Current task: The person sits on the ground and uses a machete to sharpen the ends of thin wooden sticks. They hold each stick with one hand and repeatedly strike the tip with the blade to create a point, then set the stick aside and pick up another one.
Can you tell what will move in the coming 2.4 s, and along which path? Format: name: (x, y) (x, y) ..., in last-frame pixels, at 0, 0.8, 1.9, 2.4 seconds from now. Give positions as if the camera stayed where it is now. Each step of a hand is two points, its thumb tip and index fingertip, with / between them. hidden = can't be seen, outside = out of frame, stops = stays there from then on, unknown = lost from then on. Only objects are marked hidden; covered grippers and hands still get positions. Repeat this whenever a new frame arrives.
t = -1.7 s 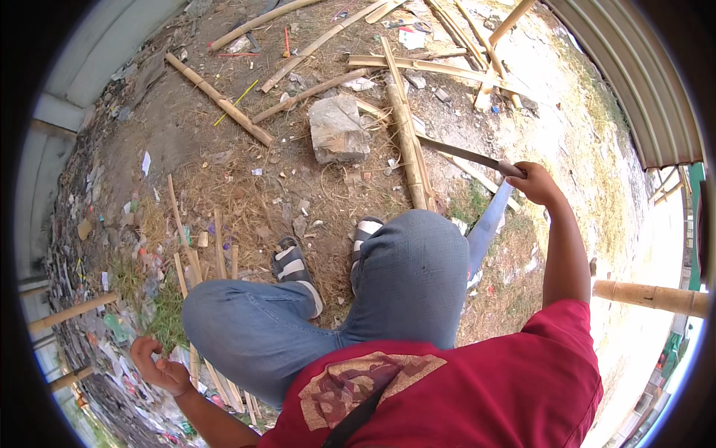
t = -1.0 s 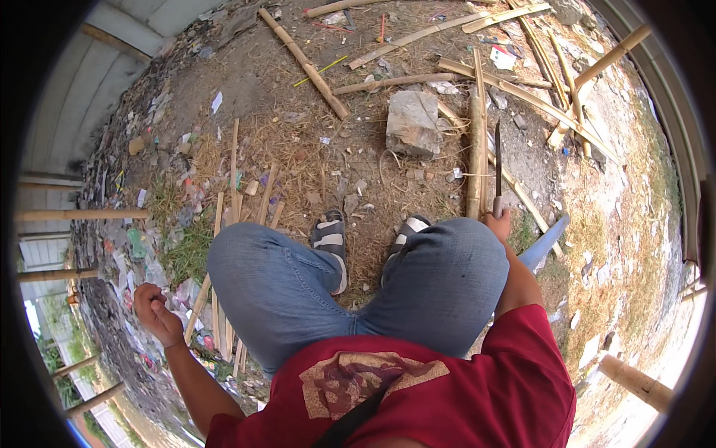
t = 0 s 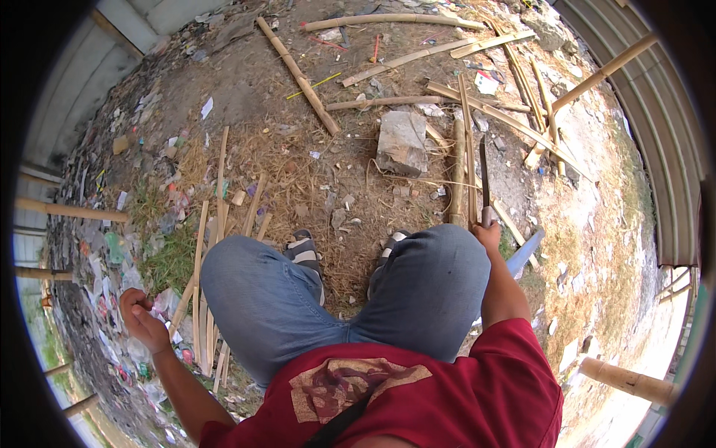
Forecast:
machete with dark blade: (486, 185) outside (376, 32) (388, 14)
long split bamboo strip: (469, 148) (416, 54) (292, 77) (304, 51)
left hand: (133, 305)/(142, 295) (379, 138)/(356, 116) (285, 134)/(306, 137) (318, 151)/(329, 148)
right hand: (473, 225)/(485, 223) outside (371, 72)/(387, 77) (376, 65)/(389, 66)

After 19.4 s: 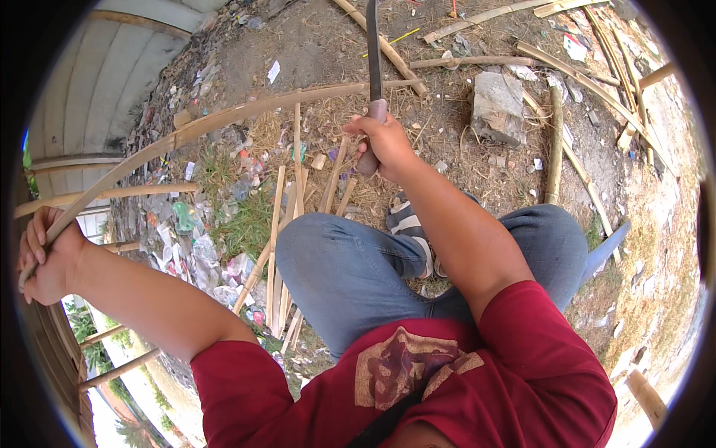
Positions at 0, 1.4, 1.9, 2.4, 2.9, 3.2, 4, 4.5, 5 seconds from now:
machete with dark blade: (375, 67) outside outside outside (274, 33) (286, 75) (393, 131) (334, 118) (311, 117)
long split bamboo strip: hidden outside (346, 7) outside (198, 73) (200, 74) (201, 85) (193, 118) (189, 172)
right hand: (354, 117)/(359, 118) (395, 45)/(374, 24) (392, 36)/(378, 16) (374, 26)/(399, 30) (322, 111)/(342, 94) (339, 135)/(347, 115) (392, 162)/(399, 159) (372, 167)/(377, 157) (371, 162)/(373, 150)

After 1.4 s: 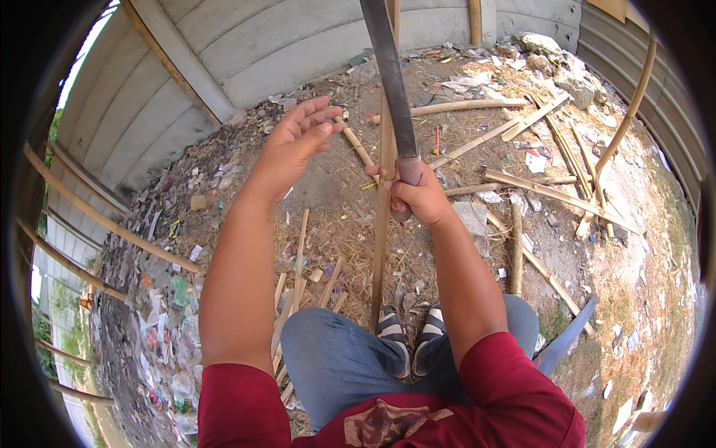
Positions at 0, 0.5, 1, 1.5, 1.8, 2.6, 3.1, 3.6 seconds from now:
machete with dark blade: (393, 90) (382, 93) (380, 111) (318, 168) (314, 198) (382, 254) (337, 238) (319, 234)
long split bamboo strip: (386, 157) (365, 164) (297, 132) (274, 180) (269, 180) (254, 185) (233, 207) (213, 249)
left hand: (326, 123)/(325, 104) (364, 122)/(365, 110) (277, 105)/(268, 100) (152, 131)/(177, 112) (144, 121)/(176, 116) (139, 128)/(155, 134) (115, 160)/(127, 168) (58, 266)/(65, 274)
right hand: (388, 189)/(377, 174) (387, 185)/(380, 170) (378, 179)/(391, 181) (340, 228)/(352, 219) (345, 248)/(351, 235) (379, 279)/(385, 277) (363, 281)/(367, 274) (362, 277)/(365, 268)

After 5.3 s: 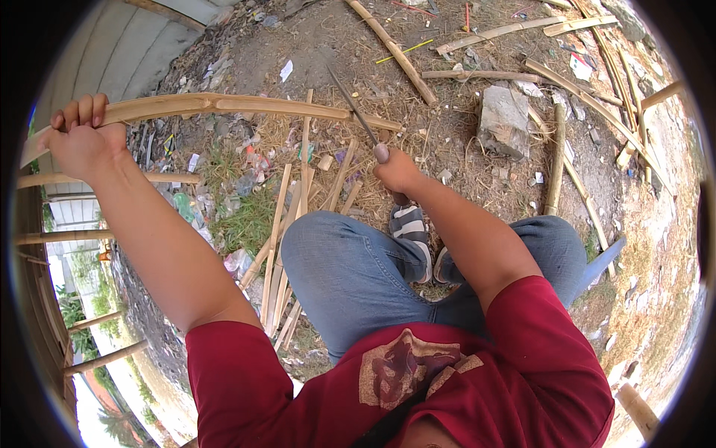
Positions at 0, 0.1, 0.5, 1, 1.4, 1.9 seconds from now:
machete with dark blade: (358, 115) (346, 111) (393, 137) (363, 126) (283, 130) (314, 132)
long split bamboo strip: (213, 103) (216, 101) (216, 102) (213, 116) (211, 125) (214, 134)
right hand: (374, 169)/(379, 162) (362, 169)/(366, 161) (391, 180)/(398, 175) (375, 177)/(379, 167) (340, 180)/(343, 167) (348, 181)/(351, 172)

